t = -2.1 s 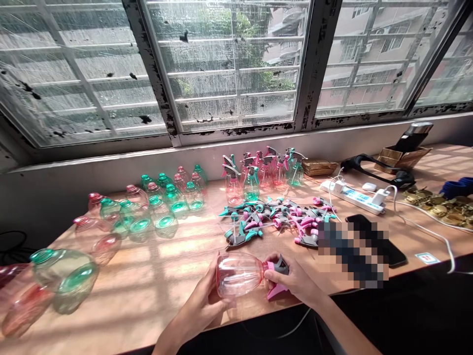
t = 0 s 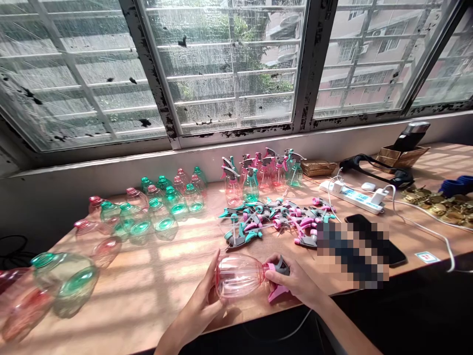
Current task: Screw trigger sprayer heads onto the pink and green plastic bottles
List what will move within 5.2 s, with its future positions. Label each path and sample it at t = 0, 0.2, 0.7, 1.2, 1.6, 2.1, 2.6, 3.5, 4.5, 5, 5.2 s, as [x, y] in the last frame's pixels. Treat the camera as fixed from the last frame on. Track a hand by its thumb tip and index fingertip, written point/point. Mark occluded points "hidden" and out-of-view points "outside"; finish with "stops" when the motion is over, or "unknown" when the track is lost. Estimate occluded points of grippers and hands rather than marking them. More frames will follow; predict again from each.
left hand: [227, 294]/[217, 251] [229, 295]/[216, 251] [229, 296]/[221, 254] [230, 298]/[216, 252] [230, 298]/[218, 252] [230, 300]/[220, 254] [229, 299]/[219, 255] [230, 303]/[221, 254] [223, 294]/[220, 257] [229, 304]/[216, 253] [230, 305]/[224, 256]

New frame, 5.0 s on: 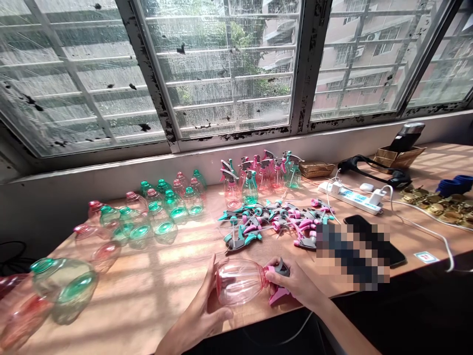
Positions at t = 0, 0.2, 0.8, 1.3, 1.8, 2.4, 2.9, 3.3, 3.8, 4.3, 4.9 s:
pink plastic bottle: [239, 282] [241, 284] [238, 290] [237, 300] [234, 301] [241, 285] [233, 297] [228, 293] [223, 287] [270, 165] [268, 186]
pink and grey sprayer head: [278, 275] [279, 277] [287, 292] [285, 291] [279, 293] [283, 283] [280, 311] [276, 295] [267, 288] [296, 149] [270, 167]
left hand: [229, 307]/[215, 256] [230, 309]/[223, 259] [225, 309]/[220, 261] [218, 322]/[219, 258] [227, 324]/[220, 264] [228, 302]/[219, 260] [212, 296]/[225, 264] [217, 292]/[220, 266] [199, 277]/[213, 258] [235, 296]/[242, 277] [237, 302]/[245, 283]
right hand: [265, 272]/[269, 276] [265, 273]/[270, 278] [268, 305]/[267, 288] [266, 304]/[265, 292] [261, 294]/[264, 296] [265, 283]/[267, 281] [263, 328]/[262, 299] [258, 307]/[262, 294] [261, 307]/[254, 281] [292, 148]/[296, 142] [266, 170]/[269, 169]

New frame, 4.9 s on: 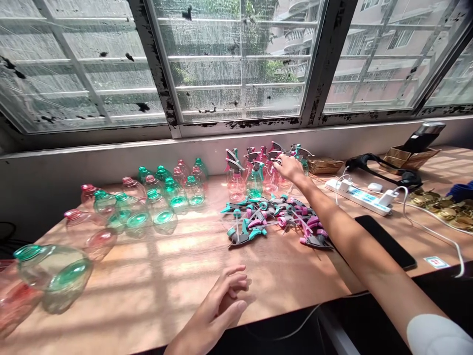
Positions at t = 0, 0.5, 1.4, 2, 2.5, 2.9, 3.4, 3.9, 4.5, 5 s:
green plastic bottle: [161, 212] [161, 212] [161, 212] [161, 212] [161, 211] [176, 225] [213, 284] [231, 269] [241, 273] [242, 274]
teal and grey sprayer head: hidden hidden hidden hidden hidden hidden hidden [293, 212] [320, 192] [317, 205]
left hand: [242, 300]/[250, 280] [243, 301]/[249, 277] [244, 301]/[252, 286] [227, 282]/[229, 259] [166, 188]/[161, 180] [184, 204]/[175, 193] [222, 275]/[207, 247] [242, 281]/[222, 255] [246, 295]/[236, 254] [246, 296]/[237, 254]
right hand: [274, 163]/[277, 161] [277, 169]/[276, 166] [278, 168]/[280, 164] [276, 154]/[284, 144] unknown

